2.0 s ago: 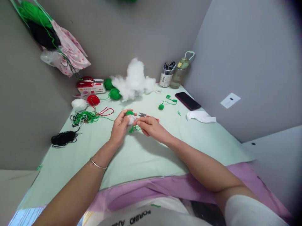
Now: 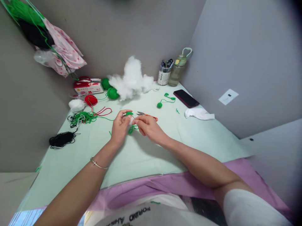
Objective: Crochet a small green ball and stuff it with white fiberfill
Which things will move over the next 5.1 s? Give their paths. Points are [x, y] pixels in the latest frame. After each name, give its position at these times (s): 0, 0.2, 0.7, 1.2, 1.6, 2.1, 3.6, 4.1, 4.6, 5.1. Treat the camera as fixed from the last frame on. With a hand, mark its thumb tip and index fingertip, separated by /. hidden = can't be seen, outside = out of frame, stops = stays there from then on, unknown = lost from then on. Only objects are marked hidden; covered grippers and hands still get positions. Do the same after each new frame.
small green crochet ball with white stuffing: [130, 117] [129, 117] [128, 117] [123, 114] [129, 116] [125, 116] [135, 120] [136, 118] [136, 119] [132, 119]
yellow crochet hook: [144, 132] [143, 132] [140, 133] [137, 137] [145, 126] [144, 131] stops
left hand: [132, 115]/[131, 112] [132, 115]/[131, 114] [128, 114]/[130, 112] [123, 111]/[125, 109] [128, 114]/[130, 112] [125, 114]/[128, 113] [132, 119]/[130, 120] [135, 120]/[132, 121] [136, 118]/[131, 119] [133, 118]/[129, 115]
right hand: [135, 121]/[135, 127] [133, 125]/[133, 130] [131, 123]/[129, 129] [131, 131]/[128, 135] [135, 115]/[134, 122] [136, 118]/[134, 117] [134, 118]/[141, 122] [137, 117]/[141, 121] [137, 116]/[138, 119] [136, 119]/[135, 122]

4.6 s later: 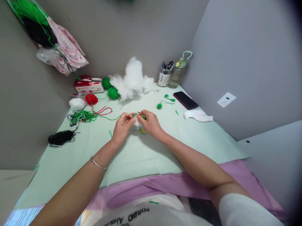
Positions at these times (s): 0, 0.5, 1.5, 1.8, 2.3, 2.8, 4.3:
right hand: [137, 116]/[139, 119] [136, 119]/[135, 122] [136, 122]/[136, 127] [133, 122]/[135, 126] [135, 124]/[136, 123] [135, 118]/[140, 122] [137, 122]/[138, 125]

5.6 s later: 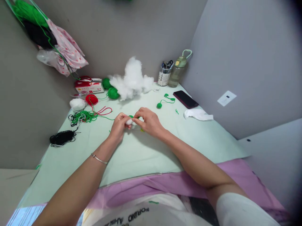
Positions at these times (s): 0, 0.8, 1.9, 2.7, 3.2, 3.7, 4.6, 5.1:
small green crochet ball with white stuffing: [130, 120] [134, 119] [134, 118] [133, 115] [133, 112] [130, 115] [129, 114] [127, 114]
left hand: [133, 118]/[128, 119] [136, 116]/[130, 120] [136, 117]/[131, 117] [132, 114]/[131, 113] [134, 112]/[137, 108] [134, 114]/[133, 110] [133, 113]/[131, 109] [129, 113]/[129, 111]

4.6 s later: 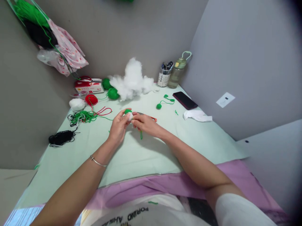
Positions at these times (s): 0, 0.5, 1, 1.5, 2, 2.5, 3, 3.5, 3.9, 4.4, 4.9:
small green crochet ball with white stuffing: [129, 115] [126, 115] [126, 115] [123, 115] [127, 116] [132, 117] [133, 119] [135, 119] [136, 120] [134, 119] [135, 117]
yellow crochet hook: [146, 131] [146, 131] [146, 135] [147, 139] [145, 138] [150, 131] [150, 131] [153, 129] [150, 127] [146, 125] [142, 122]
left hand: [132, 113]/[131, 110] [128, 113]/[128, 112] [127, 113]/[127, 111] [126, 112]/[126, 109] [130, 114]/[130, 111] [134, 117]/[137, 114] [134, 120]/[138, 113] [137, 119]/[139, 116] [137, 118]/[139, 120] [133, 118]/[137, 118] [136, 117]/[141, 115]

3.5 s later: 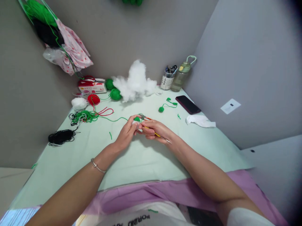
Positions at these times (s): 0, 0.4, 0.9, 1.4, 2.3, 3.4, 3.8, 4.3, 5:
small green crochet ball with white stuffing: [137, 122] [137, 122] [136, 121] [137, 120] [137, 120] [133, 119] [129, 116] [132, 117] [137, 121]
yellow crochet hook: [155, 133] [152, 131] [149, 128] [145, 125] hidden [150, 139] [145, 147] [148, 147] [148, 147]
left hand: [139, 122]/[141, 118] [139, 121]/[140, 122] [135, 121]/[139, 120] [138, 120]/[144, 118] [139, 119]/[141, 121] [135, 120]/[139, 118] [130, 115]/[133, 112] [134, 116]/[136, 114] [138, 121]/[140, 117]
right hand: [140, 123]/[141, 129] [140, 127]/[141, 134] [138, 128]/[139, 136] [140, 125]/[139, 135] [137, 126]/[138, 135] [137, 131]/[137, 140] [139, 149]/[141, 153] [140, 119]/[141, 127] [136, 121]/[140, 128]

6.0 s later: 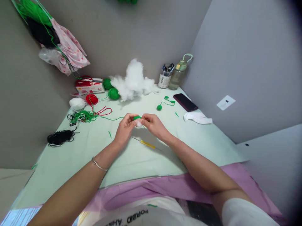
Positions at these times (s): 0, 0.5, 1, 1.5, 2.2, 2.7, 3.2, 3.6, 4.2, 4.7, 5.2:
small green crochet ball with white stuffing: [138, 121] [138, 120] [136, 121] [138, 119] [136, 121] [139, 117] [135, 119] [137, 118] [131, 119] [125, 114] [131, 117]
yellow crochet hook: [147, 144] [147, 144] [147, 144] [147, 144] [147, 144] [147, 144] [147, 144] [147, 144] [147, 144] [144, 145] [142, 129]
left hand: [139, 120]/[138, 117] [139, 119]/[138, 118] [139, 121]/[134, 119] [139, 119]/[136, 117] [138, 120]/[133, 120] [140, 120]/[137, 115] [141, 120]/[134, 117] [138, 117]/[139, 114] [133, 118]/[134, 116] [127, 113]/[125, 109] [133, 116]/[132, 113]
right hand: [139, 121]/[144, 125] [138, 120]/[144, 125] [139, 124]/[141, 128] [139, 120]/[144, 124] [137, 124]/[141, 127] [139, 115]/[145, 121] [136, 118]/[141, 125] [138, 114]/[143, 123] [134, 125]/[132, 129] [148, 146]/[146, 146] [138, 128]/[136, 129]

